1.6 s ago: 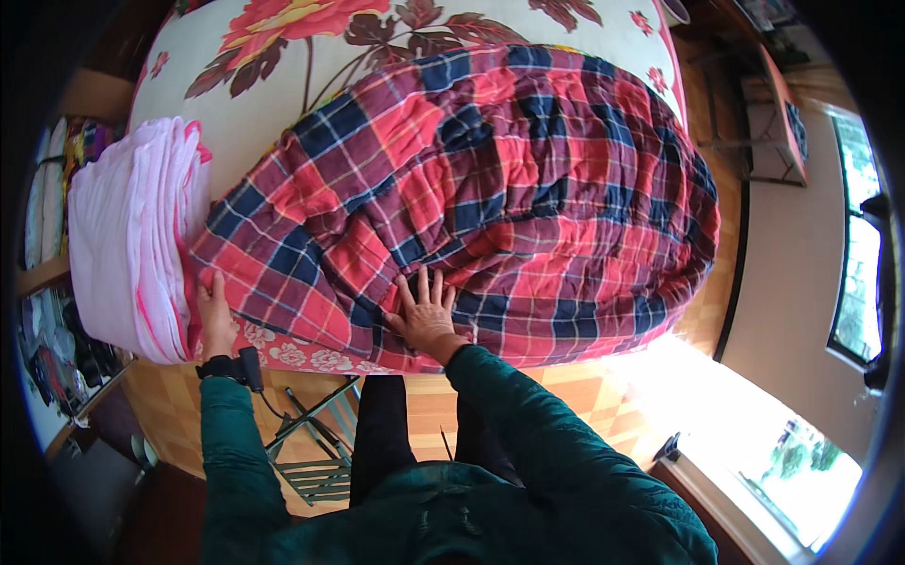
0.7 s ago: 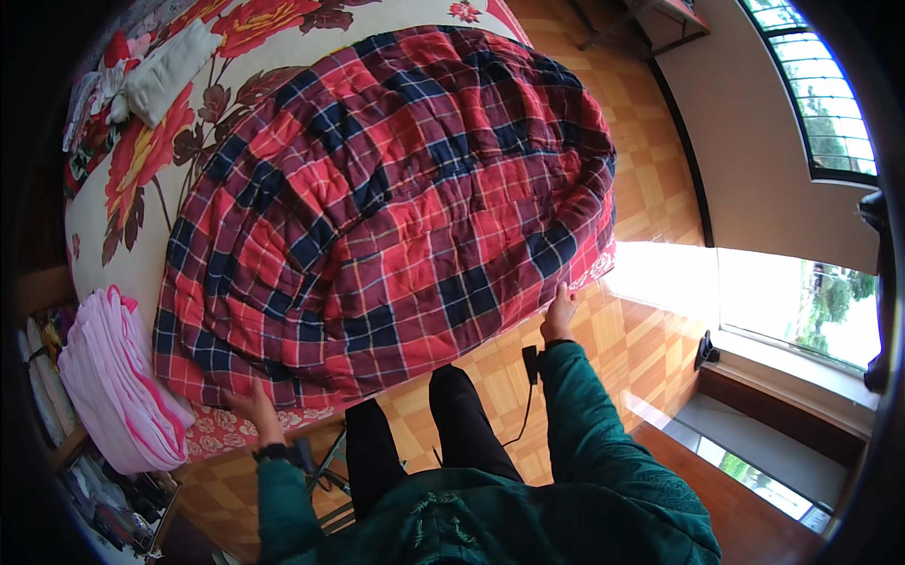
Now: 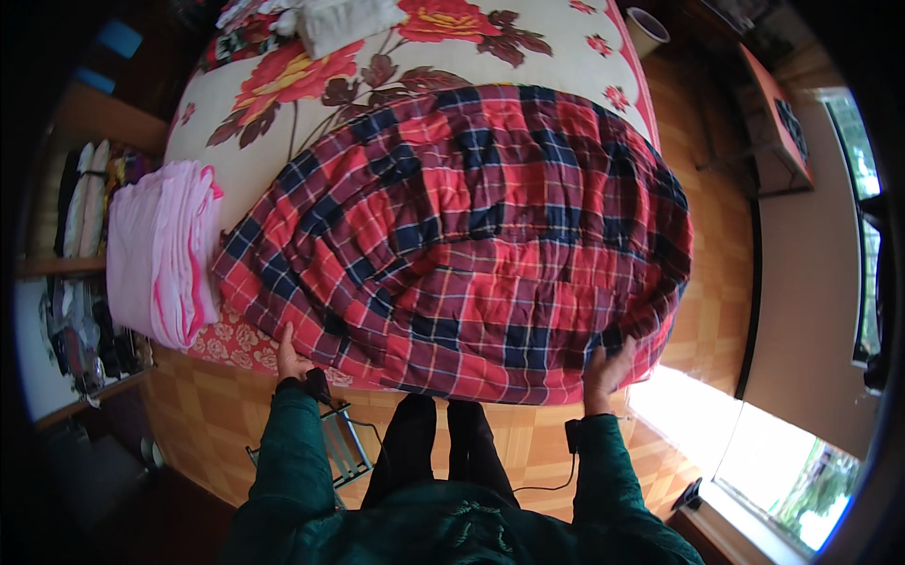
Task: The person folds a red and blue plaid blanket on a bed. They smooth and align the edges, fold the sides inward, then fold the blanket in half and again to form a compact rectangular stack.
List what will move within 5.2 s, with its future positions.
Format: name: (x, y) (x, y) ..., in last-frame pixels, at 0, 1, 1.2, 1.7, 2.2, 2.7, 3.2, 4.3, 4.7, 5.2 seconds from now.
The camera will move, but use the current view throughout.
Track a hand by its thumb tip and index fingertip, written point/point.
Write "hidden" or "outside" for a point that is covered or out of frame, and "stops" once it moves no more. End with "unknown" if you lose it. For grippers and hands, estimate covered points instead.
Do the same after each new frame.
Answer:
red and blue plaid blanket: (467, 247) (528, 240) (529, 236) (532, 231) (533, 239) (532, 243) (528, 244) (529, 245) (523, 253) (518, 244)
left hand: (287, 321)/(296, 322) (420, 314)/(387, 279) (415, 294)/(388, 274) (412, 314)/(390, 300) (409, 300)/(378, 279) (432, 173)/(428, 136) (432, 129)/(426, 110) (425, 159)/(424, 128) (419, 160)/(409, 132) (375, 163)/(362, 159)
right hand: (596, 352)/(619, 344) (506, 350)/(506, 340) (529, 282)/(536, 273) (561, 235)/(559, 238) (556, 199)/(577, 185) (447, 341)/(457, 306) unknown

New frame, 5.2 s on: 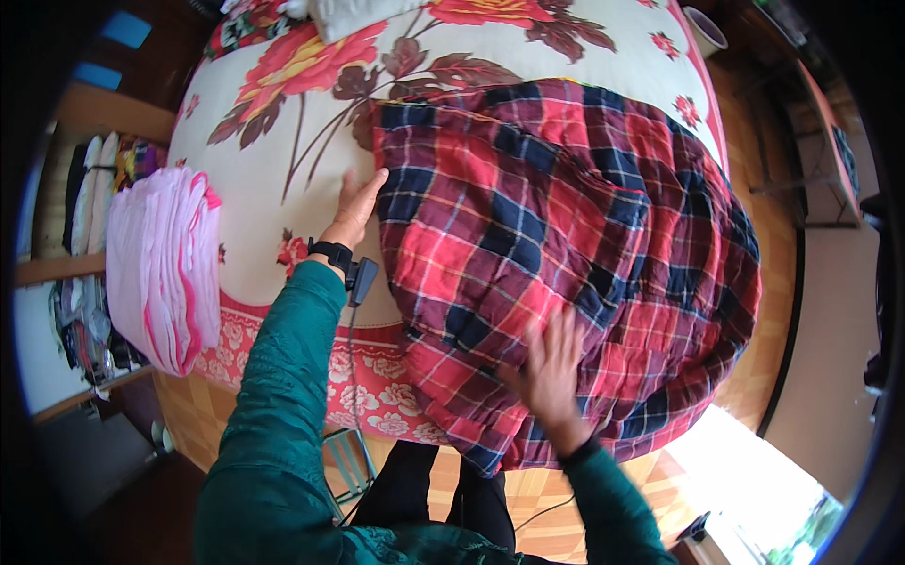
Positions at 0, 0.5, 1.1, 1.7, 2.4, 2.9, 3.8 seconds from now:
red and blue plaid blanket: (559, 271) (581, 260) (545, 279) (543, 294) stops
green folding stool: (346, 470) (346, 470) (346, 470) (346, 470) (335, 546) (397, 551) (484, 523)
left hand: (391, 171)/(377, 164) (408, 184)/(390, 145) (250, 171)/(220, 147) (393, 539)/(380, 531) (384, 512)/(360, 507) (442, 523)/(432, 525) (548, 554)/(533, 543)
right hand: (503, 371)/(533, 321) (487, 449)/(478, 418) (384, 487)/(364, 441) (556, 551)/(543, 532) (608, 556)/(600, 532) (641, 534)/(628, 513) (652, 516)/(643, 494)

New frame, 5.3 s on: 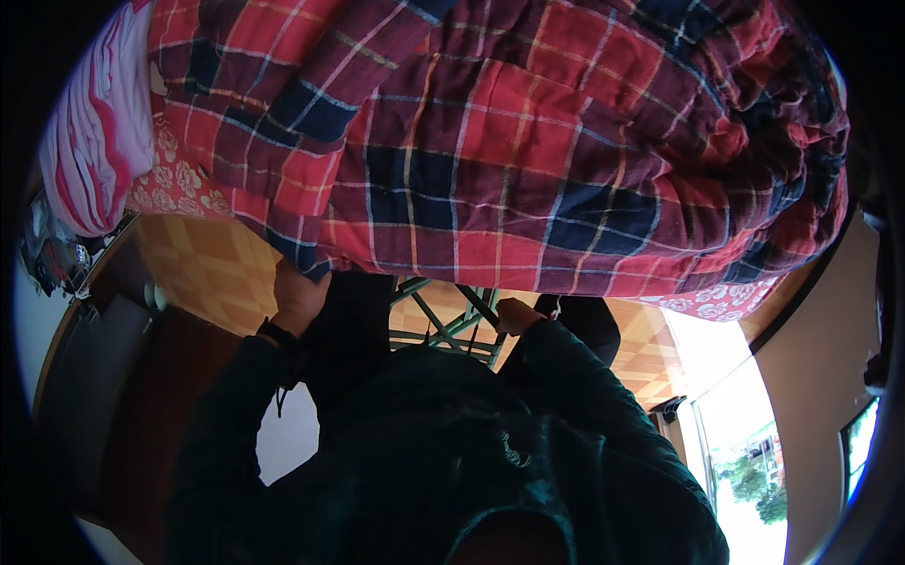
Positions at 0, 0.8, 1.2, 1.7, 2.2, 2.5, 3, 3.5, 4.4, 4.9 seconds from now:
red and blue plaid blanket: (495, 141) (495, 141) (495, 141) (495, 141) (495, 141) (495, 141) (495, 141) (495, 141) (513, 139) (491, 111)
green folding stool: (441, 322) (470, 266) (488, 239) hidden hidden hidden hidden hidden hidden hidden
left hand: (325, 268)/(306, 256) (295, 217)/(280, 206) (292, 222)/(283, 217) (309, 229)/(295, 223) (273, 215)/(254, 205) (263, 216)/(240, 204) (285, 212)/(257, 193) (294, 196)/(275, 177) (318, 188)/(290, 149) (301, 218)/(294, 193)
right hand: (500, 332)/(500, 322) (538, 304)/(542, 292) (537, 277)/(538, 269) (541, 402)/(534, 379) (584, 365)/(593, 349) (529, 324)/(527, 316) (516, 357)/(512, 356) (636, 431)/(645, 423) outside (606, 274)/(607, 249)

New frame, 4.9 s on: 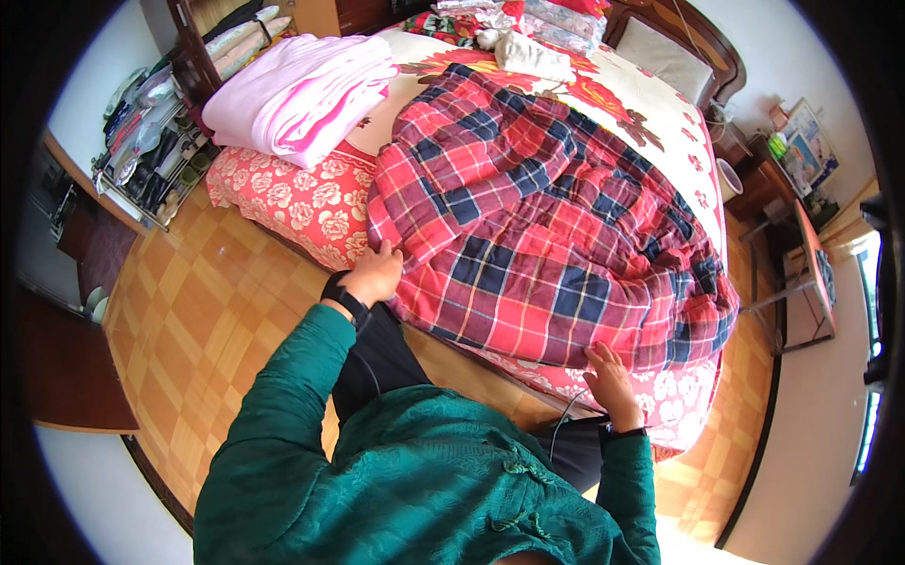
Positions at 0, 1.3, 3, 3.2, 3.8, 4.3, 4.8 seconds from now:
red and blue plaid blanket: (544, 233) (555, 245) (520, 219) (518, 219) (516, 222) (511, 221) (506, 229)
left hand: (388, 273)/(393, 257) (347, 271)/(369, 232) (567, 301)/(573, 303) (526, 235)/(534, 226) (501, 215)/(514, 214) (541, 146)/(545, 123) (542, 164)/(540, 161)
right hand: (590, 371)/(590, 345) (657, 361)/(675, 358) (564, 280)/(573, 240) (553, 328)/(580, 277) (564, 326)/(557, 290) (632, 312)/(652, 304) (629, 323)/(648, 311)

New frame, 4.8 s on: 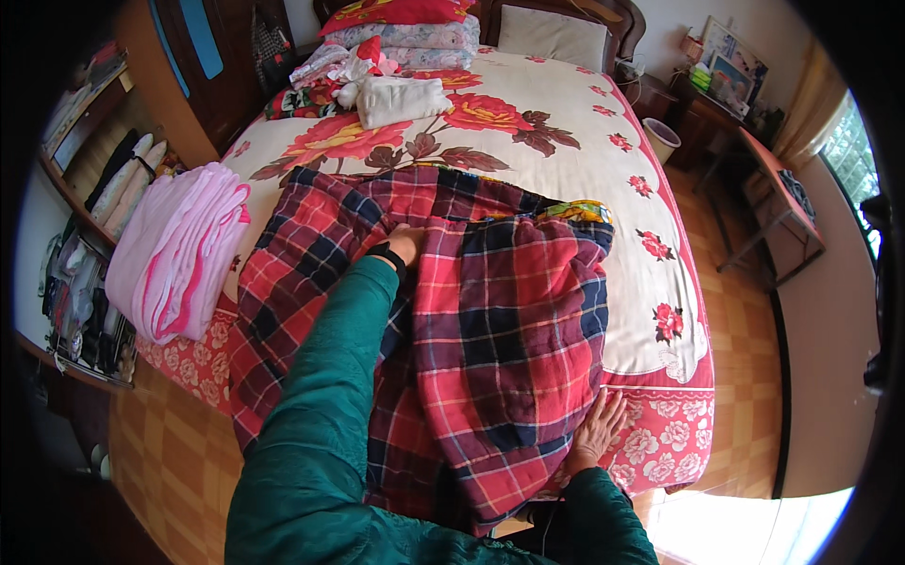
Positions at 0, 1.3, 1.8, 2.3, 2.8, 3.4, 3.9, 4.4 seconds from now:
red and blue plaid blanket: (424, 325) (471, 339) (475, 334) (435, 306) (436, 340) (421, 331) (420, 337) (411, 376)
left hand: (429, 256)/(428, 247) (598, 250)/(586, 194) (609, 190)/(603, 156) (586, 294)/(577, 259) (476, 280)/(456, 239) (431, 274)/(421, 239) (430, 269)/(407, 230) (396, 499)/(405, 461)

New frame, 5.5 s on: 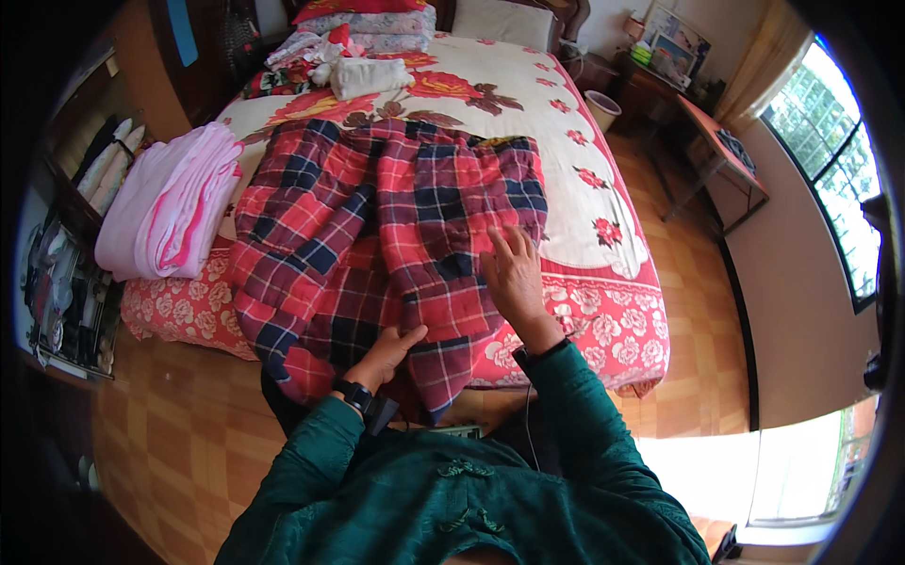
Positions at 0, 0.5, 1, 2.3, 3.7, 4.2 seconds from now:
red and blue plaid blanket: (389, 254) (384, 257) (374, 262) (382, 259) (407, 284) (408, 285)
left hand: (424, 331)/(426, 327) (317, 324)/(298, 290) (308, 327)/(307, 306) (279, 337)/(259, 314) (303, 332)/(285, 298) (302, 335)/(284, 303)
right hand: (486, 259)/(493, 238) (453, 280)/(459, 252) (403, 332)/(412, 284) (474, 336)/(466, 334) (540, 369)/(566, 334) (532, 371)/(557, 338)

